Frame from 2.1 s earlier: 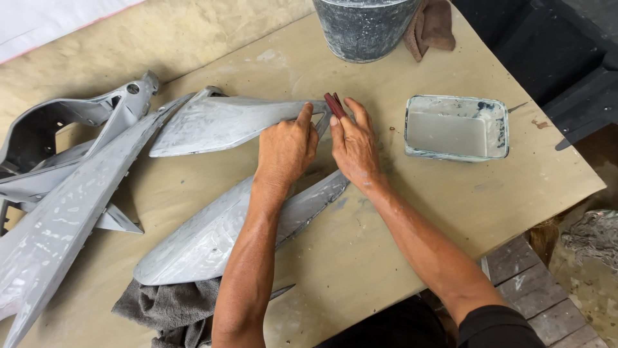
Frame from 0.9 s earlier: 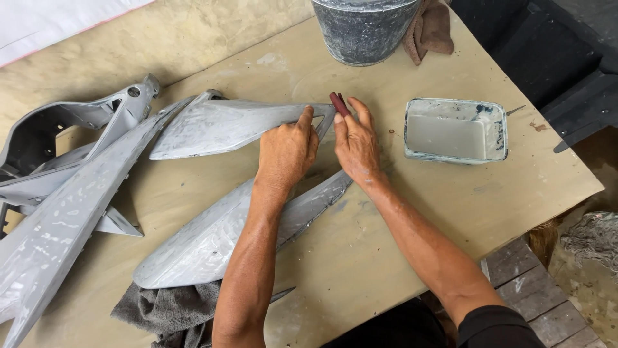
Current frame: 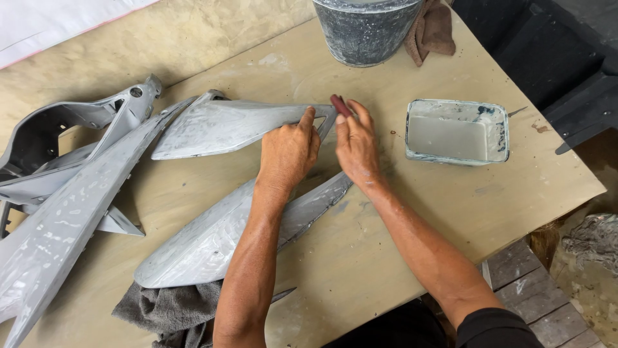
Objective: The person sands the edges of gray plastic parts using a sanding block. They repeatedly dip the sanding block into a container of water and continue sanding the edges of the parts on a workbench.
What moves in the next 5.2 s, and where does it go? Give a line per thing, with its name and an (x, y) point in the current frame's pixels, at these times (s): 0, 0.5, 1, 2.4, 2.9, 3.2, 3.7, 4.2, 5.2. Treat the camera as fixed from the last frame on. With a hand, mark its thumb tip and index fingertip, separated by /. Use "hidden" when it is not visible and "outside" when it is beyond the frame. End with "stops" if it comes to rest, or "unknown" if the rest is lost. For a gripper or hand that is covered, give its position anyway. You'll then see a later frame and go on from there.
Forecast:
dark red sanding block: (341, 106) (354, 105) (338, 115) (338, 108) (333, 115) (330, 115) (337, 108) (333, 113) (340, 109)
right hand: (341, 120)/(339, 109) (351, 117)/(350, 105) (334, 129)/(335, 114) (334, 121)/(334, 111) (330, 131)/(327, 119) (329, 130)/(325, 119) (333, 122)/(332, 113) (333, 126)/(330, 116) (340, 121)/(339, 115)

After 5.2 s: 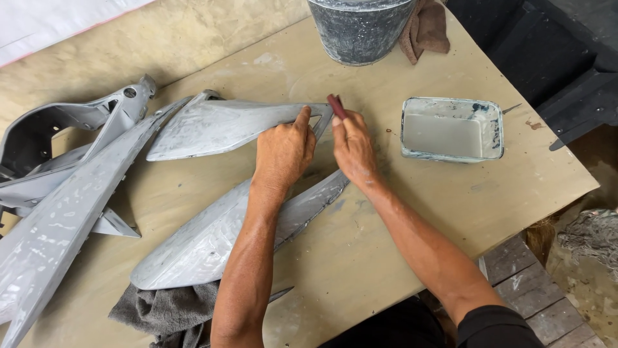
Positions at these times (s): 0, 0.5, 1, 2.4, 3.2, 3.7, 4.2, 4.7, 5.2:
dark red sanding block: (336, 106) (332, 111) (332, 114) (344, 98) (335, 108) (339, 106) (331, 112) (315, 135) (317, 135)
left hand: (305, 131)/(305, 111) (303, 130)/(303, 111) (305, 131)/(306, 110) (308, 130)/(312, 111) (307, 128)/(305, 107) (310, 137)/(298, 109) (303, 149)/(295, 126) (303, 166)/(291, 141) (295, 170)/(288, 140)
right hand: (336, 119)/(335, 113) (330, 124)/(331, 112) (328, 127)/(327, 115) (336, 100)/(338, 101) (333, 120)/(330, 116) (337, 121)/(337, 103) (330, 129)/(328, 110) (318, 149)/(312, 135) (316, 150)/(317, 148)

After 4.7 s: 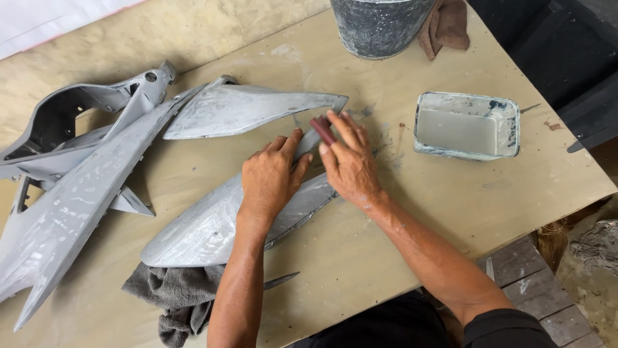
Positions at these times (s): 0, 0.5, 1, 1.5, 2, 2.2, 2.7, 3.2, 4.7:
dark red sanding block: (323, 130) (324, 129) (321, 146) (325, 139) (323, 146) (320, 151) (329, 139) (328, 136) (327, 134)
right hand: (324, 143)/(319, 129) (323, 144)/(323, 142) (322, 158)/(316, 143) (325, 153)/(317, 138) (324, 159)/(318, 140) (321, 162)/(314, 145) (330, 151)/(325, 138) (329, 149)/(322, 136) (325, 150)/(324, 126)

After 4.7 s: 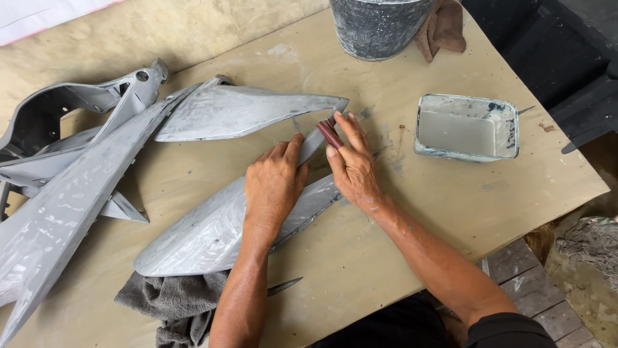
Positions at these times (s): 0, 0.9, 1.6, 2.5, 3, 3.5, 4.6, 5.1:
dark red sanding block: (329, 133) (339, 115) (344, 107) (344, 108) (345, 107) (345, 107) (343, 113) (342, 114)
right hand: (328, 149)/(326, 125) (338, 129)/(336, 110) (344, 119)/(343, 101) (343, 119)/(342, 105) (344, 118)/(343, 107) (346, 119)/(344, 106) (344, 125)/(343, 110) (341, 129)/(337, 111)

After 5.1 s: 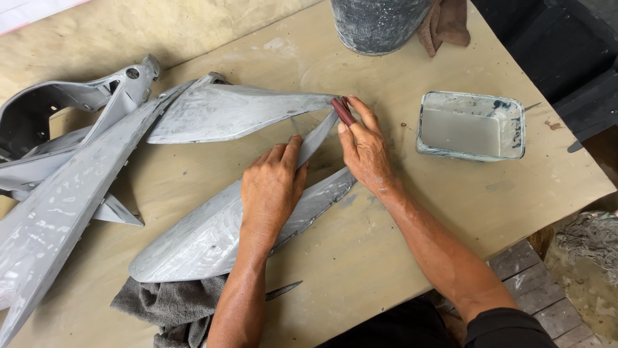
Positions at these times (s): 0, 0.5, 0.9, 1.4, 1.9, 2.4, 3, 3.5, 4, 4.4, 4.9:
dark red sanding block: (343, 111) (348, 105) (345, 113) (359, 95) (349, 96) (339, 98) (337, 102) (348, 98) stops
right hand: (342, 127)/(337, 107) (346, 120)/(346, 104) (340, 129)/(338, 111) (357, 107)/(357, 99) (349, 108)/(346, 99) (337, 114)/(333, 104) (335, 118)/(331, 100) (347, 113)/(346, 96) stops

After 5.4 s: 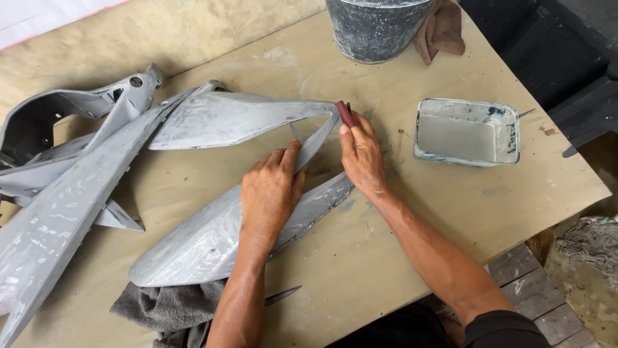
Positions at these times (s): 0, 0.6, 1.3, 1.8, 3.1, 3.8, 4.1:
dark red sanding block: (346, 114) (347, 113) (349, 105) (347, 116) (353, 107) (336, 128) (336, 130)
right hand: (342, 128)/(344, 112) (342, 126)/(343, 113) (347, 116)/(347, 108) (342, 130)/(342, 115) (351, 121)/(351, 108) (338, 142)/(331, 135) (334, 145)/(331, 135)

